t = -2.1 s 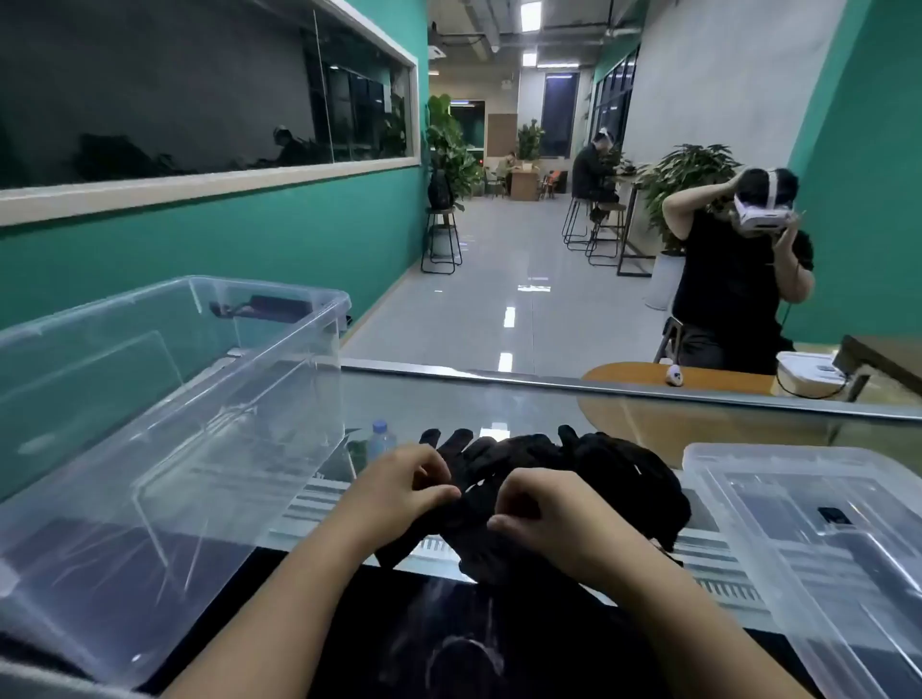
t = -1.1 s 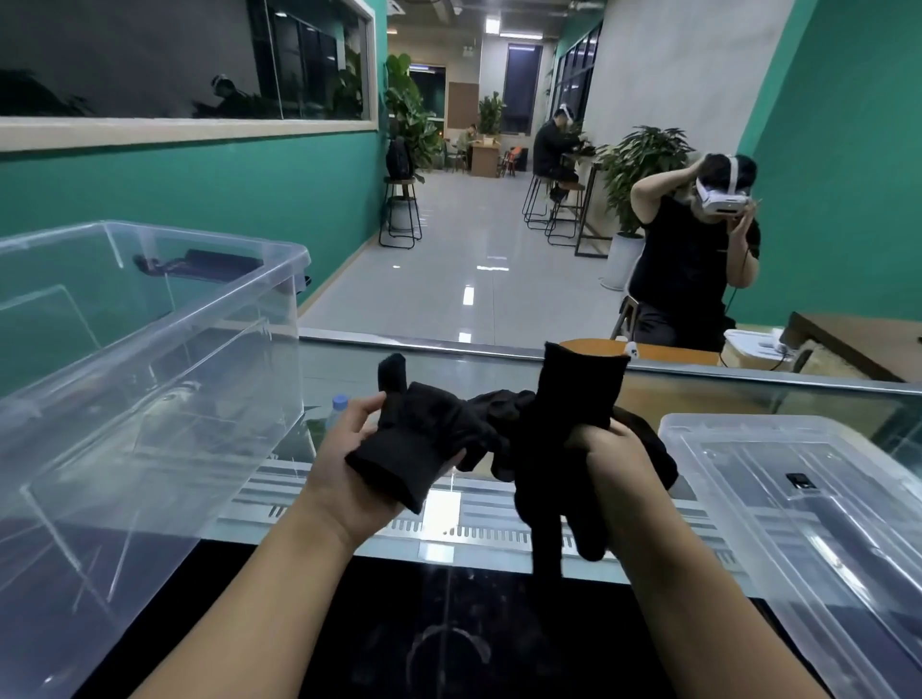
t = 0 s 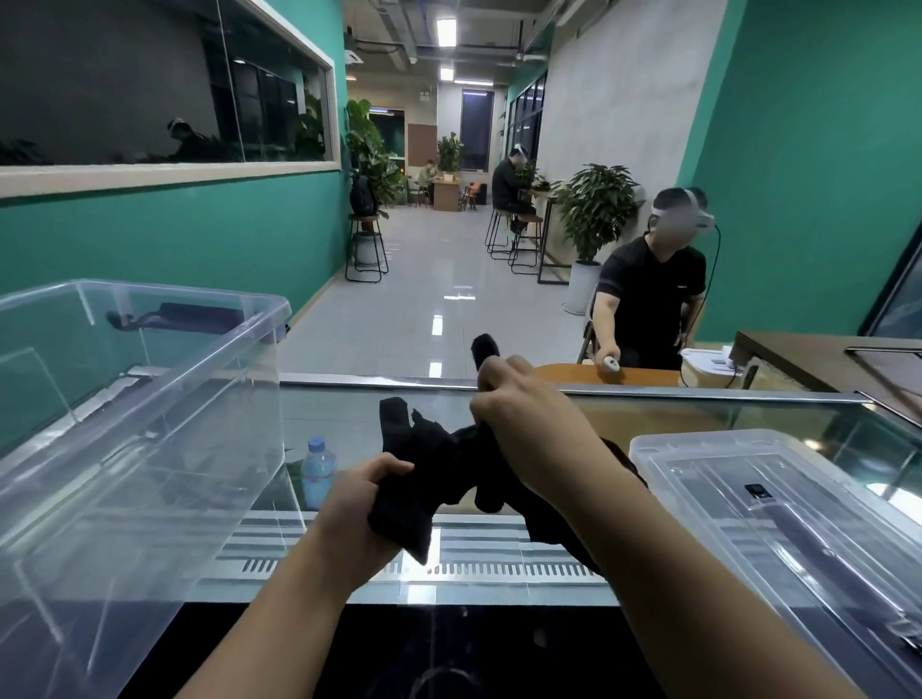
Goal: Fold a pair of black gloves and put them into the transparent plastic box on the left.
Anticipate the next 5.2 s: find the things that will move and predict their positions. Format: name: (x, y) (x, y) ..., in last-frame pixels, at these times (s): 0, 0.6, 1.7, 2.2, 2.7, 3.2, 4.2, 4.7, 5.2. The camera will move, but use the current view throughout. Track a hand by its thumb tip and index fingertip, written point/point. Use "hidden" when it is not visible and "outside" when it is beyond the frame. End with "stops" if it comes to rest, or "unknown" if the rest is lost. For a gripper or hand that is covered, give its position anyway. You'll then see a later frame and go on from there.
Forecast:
black glove: (415, 476) (404, 466) (405, 527) (401, 536) (410, 557) (414, 551) (394, 573) stops
black glove: (487, 432) (429, 444) (416, 510) (410, 527) (417, 548) (419, 546) (400, 569) stops
left hand: (418, 468)/(443, 462) (399, 446)/(439, 438) (399, 532)/(379, 512) (375, 568)/(397, 552) (375, 546)/(388, 525) (385, 493)/(382, 487) (351, 492)/(337, 482) (390, 541)/(374, 506) (349, 628)/(402, 585)
right hand: (477, 418)/(473, 412) (451, 448)/(470, 431) (429, 528)/(431, 510) (418, 565)/(409, 548) (424, 585)/(425, 592) (455, 518)/(474, 506) (402, 579)/(399, 524) (399, 577)/(379, 545) (425, 554)/(395, 527)

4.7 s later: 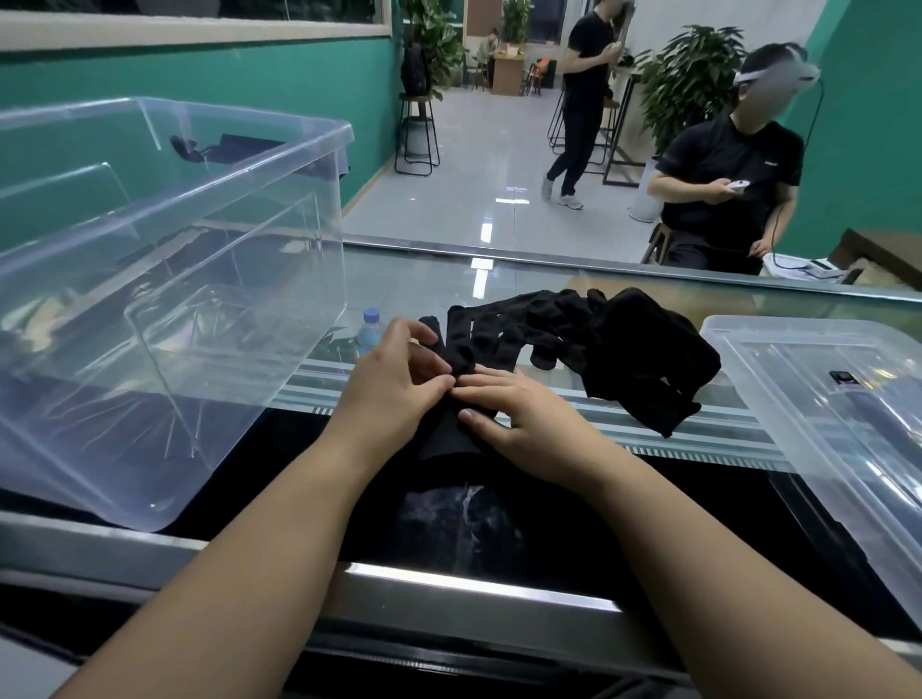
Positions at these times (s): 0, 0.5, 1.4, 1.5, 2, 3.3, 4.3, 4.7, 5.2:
black glove: (452, 404) (460, 405) (474, 381) (474, 383) (472, 389) (479, 387) (470, 397) (471, 387) (465, 396)
black glove: (455, 404) (463, 405) (477, 381) (477, 383) (475, 389) (482, 387) (473, 398) (474, 388) (468, 396)
left hand: (451, 376)/(437, 341) (413, 438)/(464, 409) (454, 394)/(468, 377) (448, 390)/(455, 384) (456, 354)/(458, 354) (479, 404)/(474, 375) (452, 380)/(451, 380) (449, 347)/(443, 337) (458, 378)/(433, 392)
right hand: (459, 408)/(439, 381) (483, 393)/(454, 369) (481, 402)/(475, 398) (479, 409)/(474, 377) (489, 360)/(502, 397) (490, 403)/(475, 377) (498, 393)/(482, 391) (493, 376)/(485, 388) (483, 382)/(504, 390)

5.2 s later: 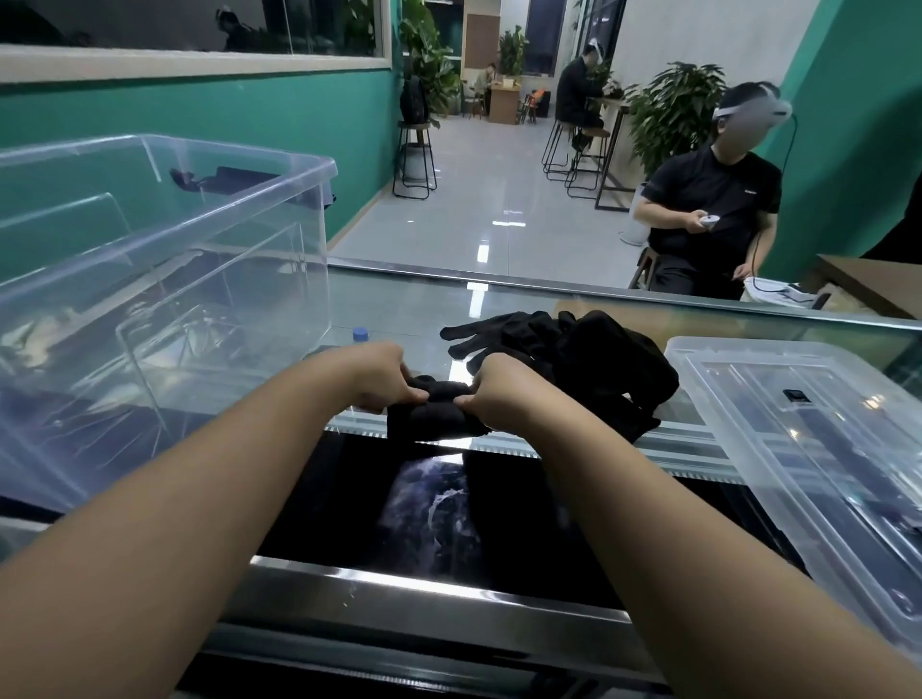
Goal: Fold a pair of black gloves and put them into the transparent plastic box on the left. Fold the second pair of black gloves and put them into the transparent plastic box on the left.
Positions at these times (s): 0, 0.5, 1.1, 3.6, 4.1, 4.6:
black glove: (436, 411) (437, 356) (363, 184) (258, 326) (235, 317) (235, 317)
black glove: (439, 411) (440, 356) (366, 183) (260, 325) (237, 317) (237, 317)
left hand: (429, 394)/(407, 408) (424, 339)/(424, 342) (342, 138)/(365, 157) (193, 329)/(263, 298) (200, 146)/(198, 162) (325, 179)/(350, 183)
right hand: (453, 397)/(473, 405) (457, 335)/(441, 333) (385, 161)/(359, 144) (218, 223)/(214, 246) (207, 115)/(186, 124) (401, 191)/(389, 168)

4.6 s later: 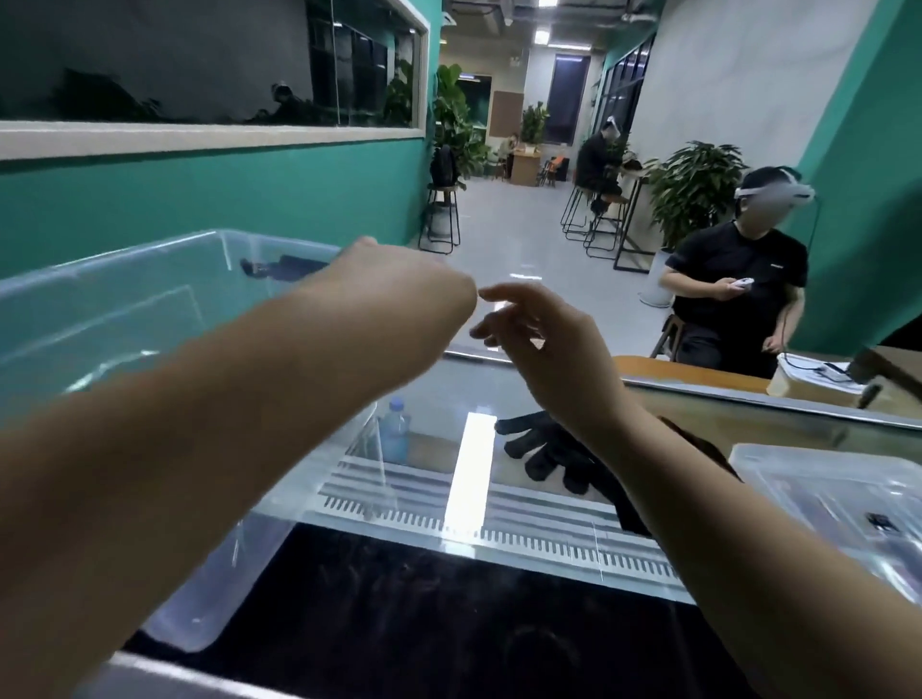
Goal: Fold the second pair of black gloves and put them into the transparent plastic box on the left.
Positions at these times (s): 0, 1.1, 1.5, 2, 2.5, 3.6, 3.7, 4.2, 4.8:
black glove: hidden (540, 423) (533, 448) (503, 422) (513, 407) (483, 390) (485, 393) (506, 433) (524, 440)
black glove: hidden (615, 466) (611, 510) (608, 485) (583, 499) (627, 437) (628, 439) (631, 441) (607, 425)
left hand: (424, 306)/(443, 305) (564, 461)/(562, 440) (529, 438)/(522, 439) (528, 448)/(545, 440) (493, 419)/(501, 385) (471, 394)/(471, 371) (485, 404)/(478, 377) (500, 460)/(504, 446) (524, 478)/(540, 472)
right hand: (492, 315)/(480, 292) (591, 461)/(624, 445) (617, 466)/(608, 472) (604, 453)/(604, 448) (607, 467)/(595, 467) (629, 445)/(613, 430) (634, 456)/(616, 435) (639, 451)/(622, 445) (611, 419)/(605, 405)

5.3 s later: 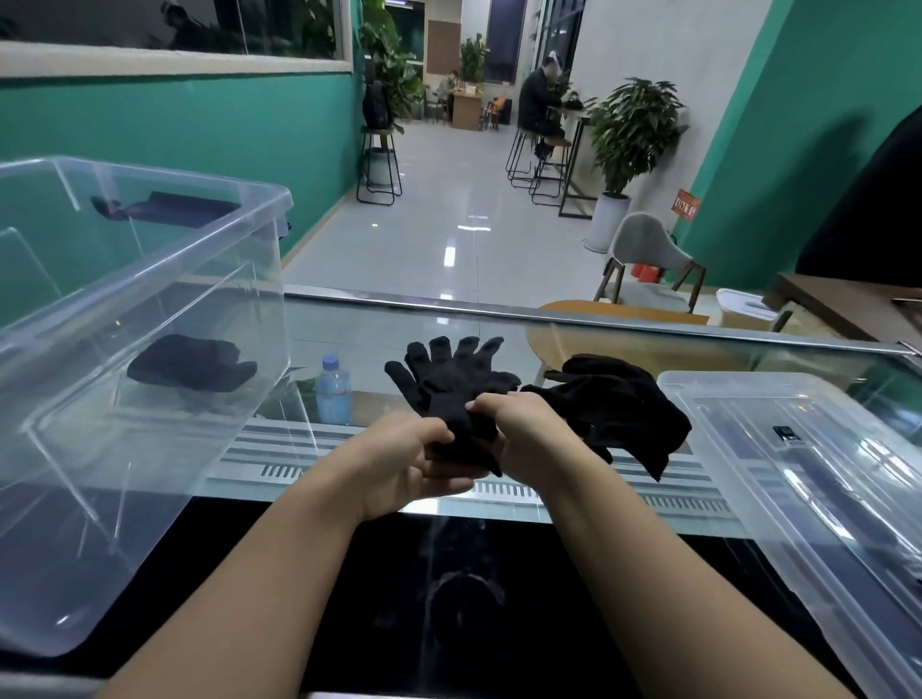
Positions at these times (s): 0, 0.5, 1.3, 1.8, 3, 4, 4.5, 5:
black glove: (447, 396) (446, 401) (453, 416) (458, 421) (452, 441) (455, 443) (457, 445) (450, 438)
black glove: (465, 392) (460, 399) (462, 416) (465, 421) (457, 441) (460, 443) (461, 445) (454, 438)
left hand: (451, 440)/(478, 442) (451, 415)/(467, 435) (442, 397)/(428, 416) (443, 401)/(395, 376) (427, 396)/(402, 378) (474, 434)/(463, 346) (451, 428)/(473, 424) (458, 503)/(476, 414)
right hand: (466, 408)/(461, 403) (466, 424)/(456, 423) (480, 435)/(492, 451) (487, 443)/(506, 450) (491, 411)/(468, 354) (480, 442)/(466, 422) (481, 442)/(449, 419) (499, 490)/(457, 451)

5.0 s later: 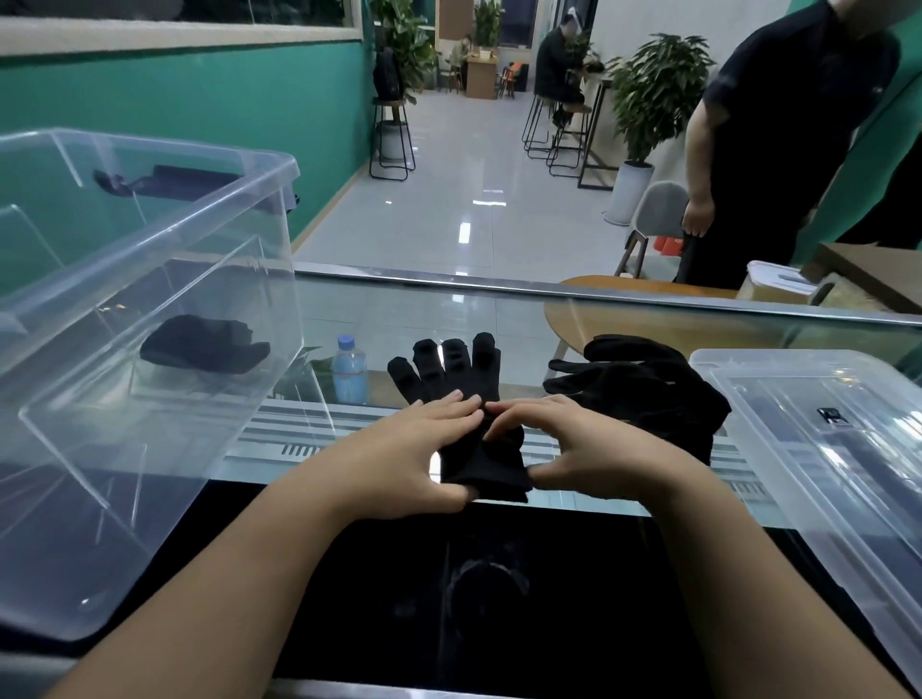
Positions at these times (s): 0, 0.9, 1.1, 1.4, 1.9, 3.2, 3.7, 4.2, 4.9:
black glove: (468, 421) (467, 393) (469, 395) (463, 398) (470, 414) (475, 390) (473, 400) (458, 401) (383, 196)
black glove: (473, 421) (470, 393) (472, 395) (467, 398) (473, 414) (478, 390) (476, 400) (461, 401) (387, 196)
left hand: (478, 488)/(496, 395) (463, 385)/(449, 372) (459, 389)/(455, 358) (487, 443)/(474, 384) (449, 442)/(482, 404) (454, 370)/(450, 365) (439, 378)/(405, 383) (427, 396)/(440, 400) (346, 190)/(364, 191)
right hand: (520, 475)/(476, 434) (489, 386)/(493, 377) (488, 391)/(494, 379) (482, 413)/(479, 384) (496, 452)/(489, 426) (504, 373)/(508, 389) (500, 382)/(519, 402) (485, 407)/(491, 409) (424, 184)/(395, 181)

